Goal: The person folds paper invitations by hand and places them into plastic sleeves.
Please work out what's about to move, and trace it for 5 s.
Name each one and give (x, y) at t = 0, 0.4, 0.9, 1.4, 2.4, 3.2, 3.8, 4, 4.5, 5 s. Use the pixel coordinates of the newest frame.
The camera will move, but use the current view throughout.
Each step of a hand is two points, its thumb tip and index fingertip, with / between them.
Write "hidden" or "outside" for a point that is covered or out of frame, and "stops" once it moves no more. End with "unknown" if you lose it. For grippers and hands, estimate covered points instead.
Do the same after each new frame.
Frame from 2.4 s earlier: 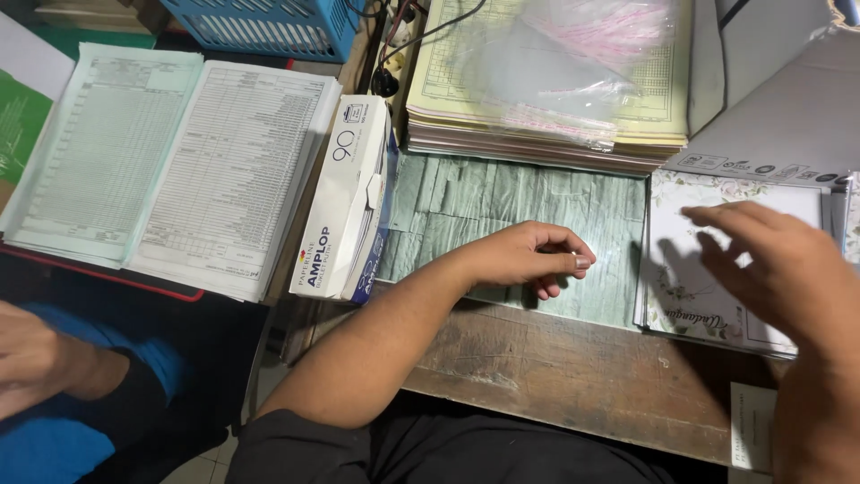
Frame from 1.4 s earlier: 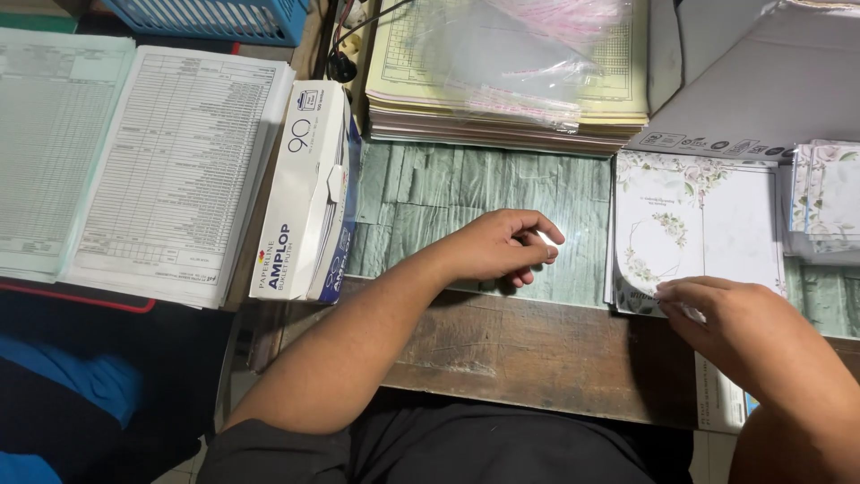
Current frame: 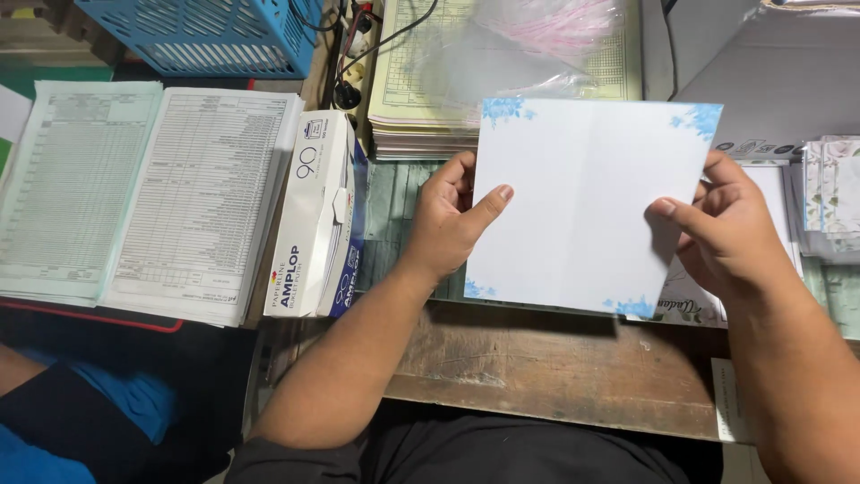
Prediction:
floral paper invitation: (585, 206) (555, 254) (528, 243) (521, 284) (514, 308) (522, 308) (554, 261) (540, 256) (539, 268) (533, 264)
left hand: (509, 191)/(502, 177) (525, 236)/(515, 199) (552, 288)/(542, 202) (577, 291)/(555, 204) (542, 290)/(516, 216) (543, 288)/(521, 221) (532, 283)/(532, 222) (534, 282)/(531, 217) (519, 271)/(528, 221) (494, 243)/(510, 198)
right hand: (660, 207)/(671, 157) (617, 230)/(631, 199) (603, 223)/(611, 194) (613, 218)/(602, 190) (602, 239)/(595, 212) (591, 233)/(587, 225) (650, 194)/(664, 171) (611, 232)/(596, 205) (563, 294)/(542, 239) (552, 297)/(538, 232)

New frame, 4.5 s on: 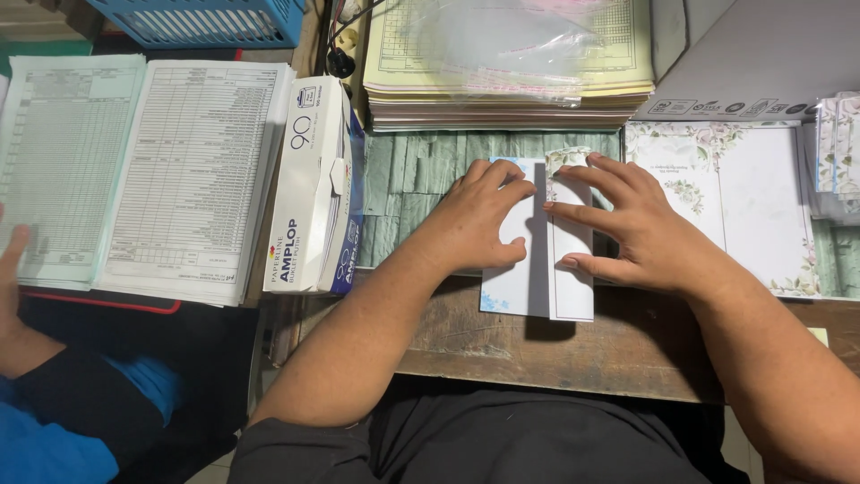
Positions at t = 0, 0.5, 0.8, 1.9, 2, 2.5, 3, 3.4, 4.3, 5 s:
floral paper invitation: (543, 239) (537, 236) (533, 236) (540, 235) (538, 234) (543, 237) (554, 247) (548, 216) (526, 199) (570, 193)
left hand: (522, 244)/(530, 192) (496, 217)/(512, 170) (490, 199)/(508, 151) (528, 310)/(513, 175) (528, 311)/(512, 176) (527, 312)/(517, 172) (531, 309)/(538, 156) (534, 172)/(511, 109) (509, 150)/(486, 102) (524, 167)/(513, 120)
right hand: (567, 265)/(546, 210) (556, 268)/(542, 203) (538, 275)/(523, 202) (525, 345)/(547, 243) (525, 331)/(548, 232) (520, 219)/(546, 150) (566, 183)/(569, 142) (582, 186)/(603, 128) (557, 213)/(564, 171) (598, 188)/(598, 176)

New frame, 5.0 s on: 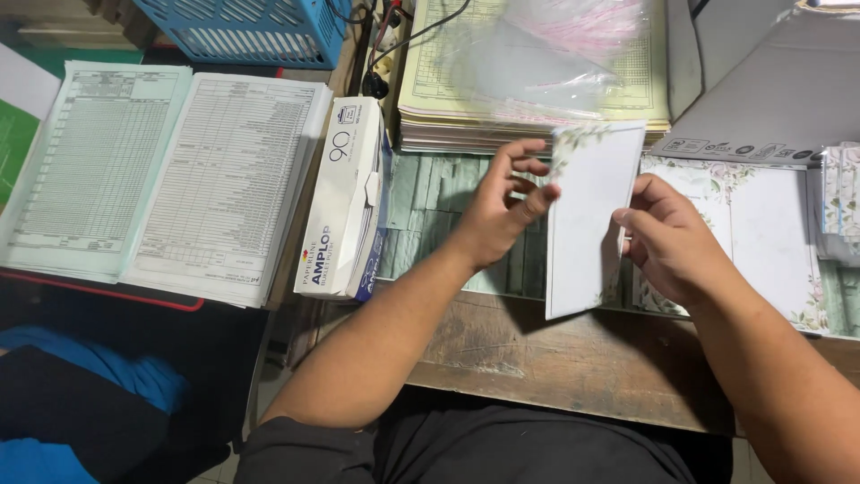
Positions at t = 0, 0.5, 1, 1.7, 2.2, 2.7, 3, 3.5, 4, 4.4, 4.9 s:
floral paper invitation: (590, 218) (531, 267) stops
single clear plastic sleeve: hidden hidden hidden hidden hidden hidden (534, 174) (561, 209) (526, 243) stops
pile of clear plastic sleeves: (544, 56) (544, 56) (544, 56) (565, 55) (552, 61) (534, 70) (537, 66) (537, 66) (537, 66) (536, 67) (555, 41)
left hand: (550, 190)/(539, 147) (539, 223)/(525, 156) (541, 228)/(523, 181) (544, 226)/(523, 185) (535, 226)/(518, 185) (535, 224)/(516, 181) (539, 185)/(490, 160) (536, 187)/(537, 194) (536, 270)/(539, 266) (540, 281)/(540, 267) (538, 266)/(540, 261)
right hand: (616, 215)/(616, 204) (614, 109)/(608, 84) (615, 60)/(590, 39) (611, 53)/(604, 50) unknown

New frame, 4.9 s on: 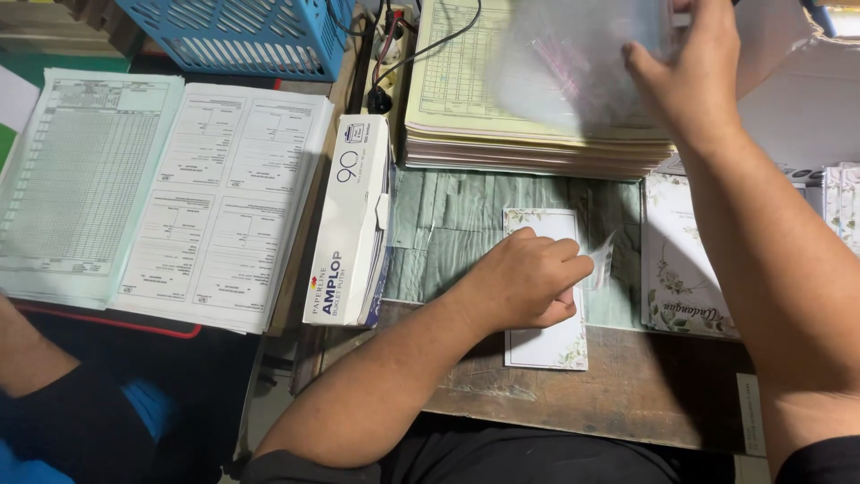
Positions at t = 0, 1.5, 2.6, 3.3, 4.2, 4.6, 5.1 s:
single clear plastic sleeve: (551, 266) (580, 254) (592, 279) (592, 259) (648, 215) (591, 261) (559, 267)
pile of clear plastic sleeves: (578, 65) (584, 81) stops
left hand: (559, 289)/(561, 284) (536, 191)/(539, 187) (574, 216)/(570, 202) (571, 206)/(562, 195) (598, 263)/(575, 190) (566, 210)/(564, 198) (542, 194)/(534, 185)
right hand: (632, 50)/outside (607, 274)/(596, 290) (641, 211)/(640, 187) (576, 289)/(584, 236) (681, 196)/(711, 178) (623, 227)/(640, 193) (546, 269)/(558, 211)

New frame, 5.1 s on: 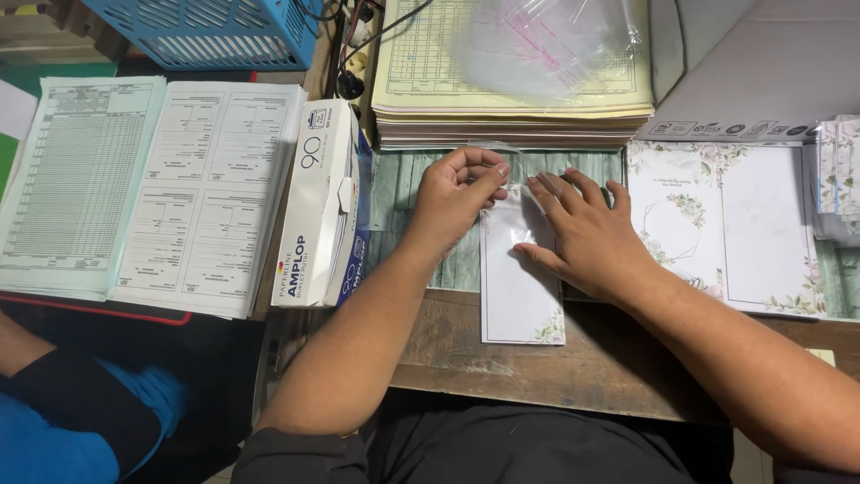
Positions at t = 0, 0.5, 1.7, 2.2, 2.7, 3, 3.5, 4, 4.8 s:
floral paper invitation: (521, 265) (513, 291) (513, 295) (513, 296) (512, 297) (510, 299) (524, 290) (620, 190) (646, 114)
single clear plastic sleeve: (531, 242) (519, 247) (520, 271) (522, 271) (521, 275) (518, 280) (524, 227) (534, 223) (541, 259)
left hand: (507, 167)/(501, 159) (504, 168)/(501, 164) (500, 188)/(513, 157) (503, 190)/(512, 166) (508, 205)/(519, 174) (510, 205)/(522, 171) (494, 158)/(483, 128) (499, 161)/(480, 124) (512, 199)/(512, 155)
right hand: (519, 244)/(531, 184) (533, 286)/(535, 198) (543, 268)/(544, 205) (534, 313)/(553, 211) (535, 316)/(551, 208) (537, 308)/(548, 216) (568, 254)/(569, 208) (681, 156)/(680, 139) (706, 132)/(757, 89)

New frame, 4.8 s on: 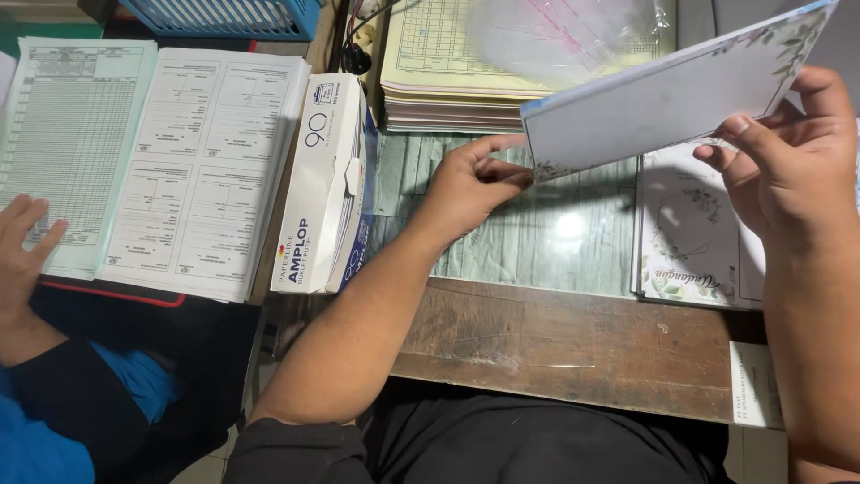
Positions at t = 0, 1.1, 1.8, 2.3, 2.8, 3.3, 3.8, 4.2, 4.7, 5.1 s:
floral paper invitation: (672, 101) (594, 185) (502, 284) (580, 214) (586, 191) (609, 161) (605, 170) (601, 181) (584, 192) (578, 199)
single clear plastic sleeve: (551, 249) (517, 273) (506, 284) (592, 197) (585, 166) (611, 140) (607, 146) (603, 152) (589, 165) (582, 174)
left hand: (524, 186)/(526, 139) (534, 186)/(541, 161) (543, 186)/(551, 167) (542, 180)/(541, 176) (535, 172)/(534, 161) (539, 184)/(543, 161) (542, 191)/(539, 176) (544, 189)/(540, 167) (567, 208)/(556, 164) (550, 201)/(549, 163)
right hand: (729, 123)/(789, 79) (659, 187)/(665, 121) (584, 251)/(556, 215) (674, 154)/(700, 100) (640, 183)/(647, 144) (666, 154)/(672, 145) (647, 177)/(658, 144) (642, 183)/(651, 159) (620, 196)/(630, 174) (619, 194)/(631, 174)

